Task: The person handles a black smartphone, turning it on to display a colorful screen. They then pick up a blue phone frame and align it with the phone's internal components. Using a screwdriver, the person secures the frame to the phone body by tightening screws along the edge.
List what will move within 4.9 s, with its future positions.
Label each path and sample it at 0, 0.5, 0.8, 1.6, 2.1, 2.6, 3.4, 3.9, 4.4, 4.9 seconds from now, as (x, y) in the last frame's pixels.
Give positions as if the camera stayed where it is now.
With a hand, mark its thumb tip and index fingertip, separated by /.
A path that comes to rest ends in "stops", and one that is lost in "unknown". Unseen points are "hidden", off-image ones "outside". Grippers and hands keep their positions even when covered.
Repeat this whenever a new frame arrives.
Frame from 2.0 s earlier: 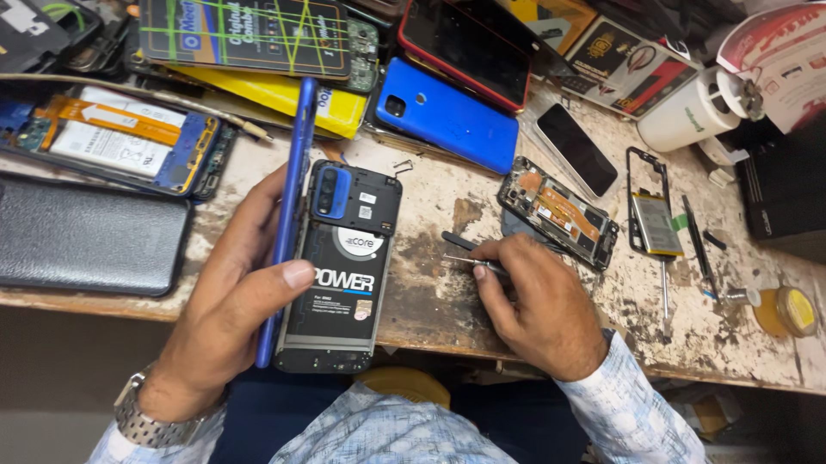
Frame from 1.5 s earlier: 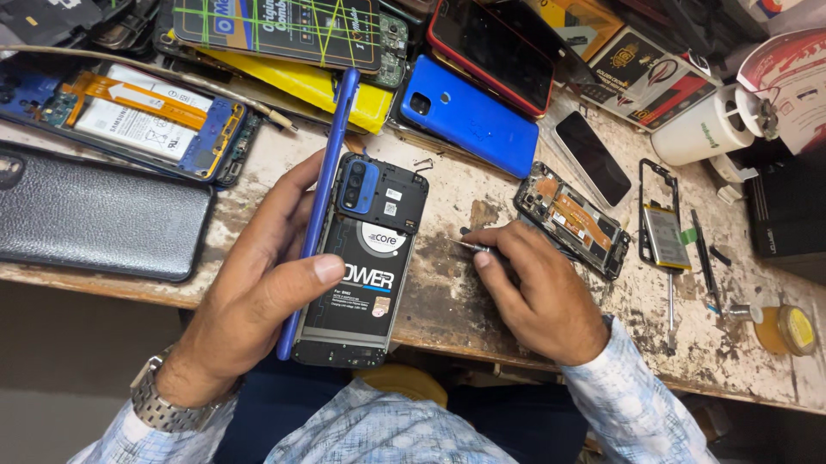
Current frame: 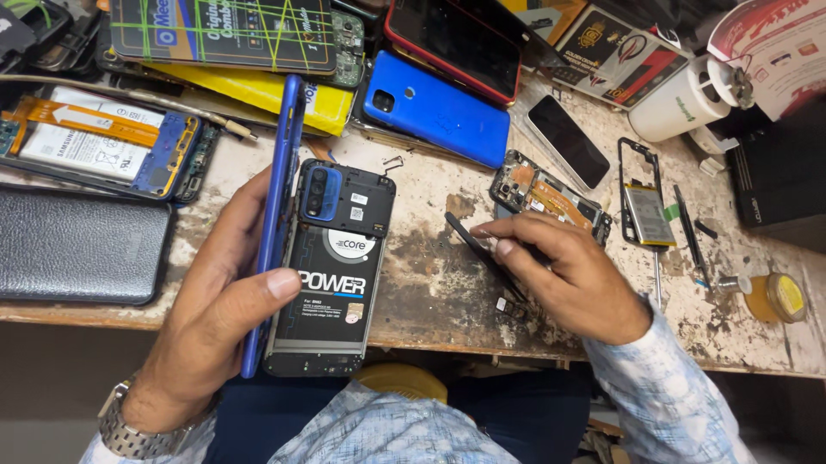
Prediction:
blue phone frame: (274, 222) (273, 224) (272, 223) (277, 226) (288, 222) (281, 225) (297, 216) (313, 227) stops
black smartphone body with exposed battery: (330, 269) (331, 269) (330, 269) (331, 272) (347, 270) (347, 273) (347, 266) (343, 278) (341, 278) (336, 282)
silver precision screwdriver: hidden hidden hidden hidden (616, 329) (579, 307) (628, 311) (538, 285) (522, 291) (525, 297)
left hand: (294, 275)/(297, 167) (295, 277)/(299, 168) (297, 277)/(298, 168) (301, 278)/(300, 170) (306, 277)/(304, 174) (304, 276)/(299, 177) (302, 272)/(314, 168) (324, 274)/(326, 173) (329, 276)/(326, 174) (331, 276)/(322, 177)
right hand: (500, 244)/(485, 232) (512, 263)/(501, 244) (493, 284)/(494, 272) (506, 273)/(486, 235) (592, 293)/(590, 281) (561, 321)/(577, 315) (620, 315)/(614, 279) (533, 300)/(567, 254) (514, 303)/(536, 261) (521, 310)/(545, 271)

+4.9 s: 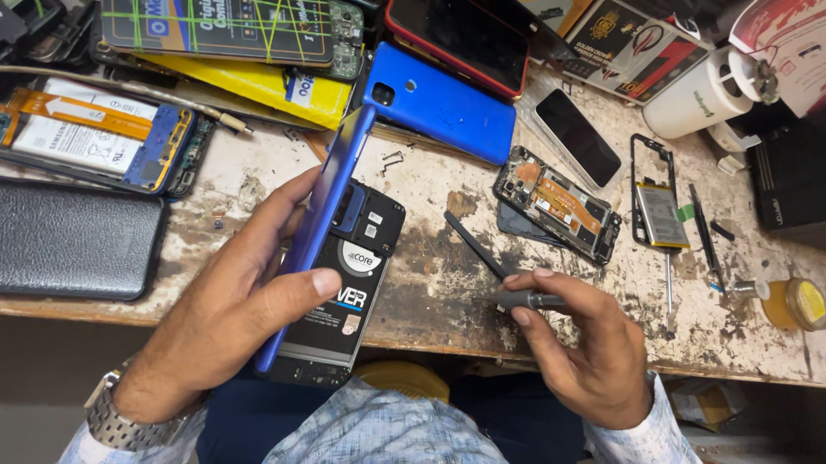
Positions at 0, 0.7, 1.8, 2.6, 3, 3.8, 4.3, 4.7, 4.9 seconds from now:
blue phone frame: (318, 232) (327, 225) (335, 229) (337, 237) (340, 238) (337, 240) (338, 240) (331, 236) (333, 234)
silver precision screwdriver: (527, 300) (466, 278) (461, 277) (424, 259) (431, 262) (429, 264) (430, 259) (490, 230) (551, 251)
left hand: (329, 279)/(323, 178) (331, 266)/(321, 180) (343, 273)/(319, 183) (348, 284)/(326, 184) (352, 286)/(327, 185) (347, 288)/(324, 187) (348, 287)/(326, 185) (340, 280)/(326, 182) (342, 281)/(332, 183)
right hand: (523, 314)/(547, 275) (466, 289)/(499, 282) (457, 287)/(484, 278) (427, 278)/(421, 251) (434, 284)/(440, 250) (436, 292)/(446, 258) (434, 271)/(458, 251) (485, 246)/(479, 224) (546, 262)/(560, 241)

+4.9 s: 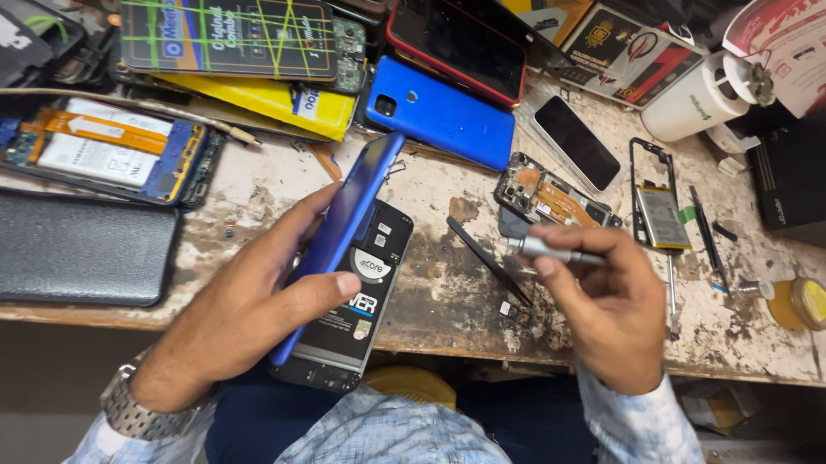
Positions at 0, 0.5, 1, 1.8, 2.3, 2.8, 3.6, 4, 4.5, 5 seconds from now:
silver precision screwdriver: (549, 250) (523, 287) (494, 235) (411, 194) (407, 192) (395, 188) (388, 173) stops
left hand: (347, 284)/(336, 192) (348, 285)/(336, 194) (338, 274)/(330, 189) (330, 270)/(324, 181) (333, 270)/(321, 183) (336, 273)/(319, 182) (336, 272)/(324, 188) (336, 270)/(324, 184) (340, 272)/(333, 193) (336, 270)/(333, 197)
right hand: (545, 261)/(557, 240) (514, 294)/(524, 281) (492, 247)/(508, 225) (400, 204)/(403, 180) (396, 204)/(401, 182) (388, 200)/(389, 176) (390, 175)/(426, 173) (375, 180)/(390, 151) (386, 183)/(411, 163) (388, 177)/(428, 171)

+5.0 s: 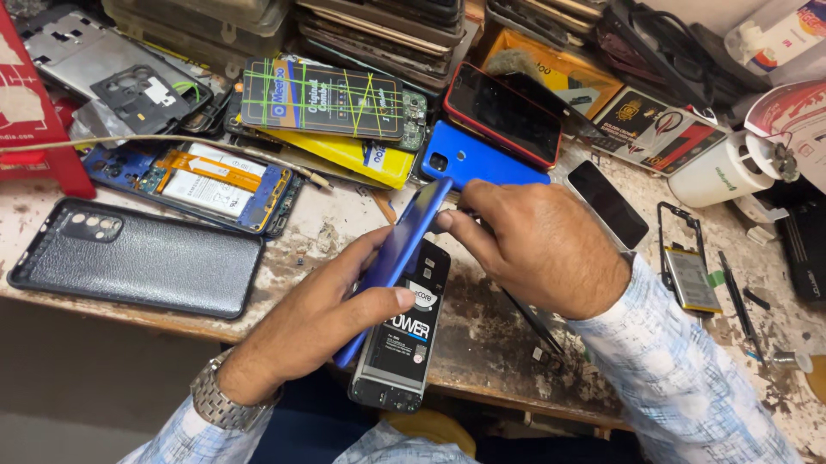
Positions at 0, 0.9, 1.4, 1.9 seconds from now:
right hand: (447, 225)/(479, 222) (437, 225)/(462, 216) (431, 234)/(446, 206) (434, 227)/(449, 205)

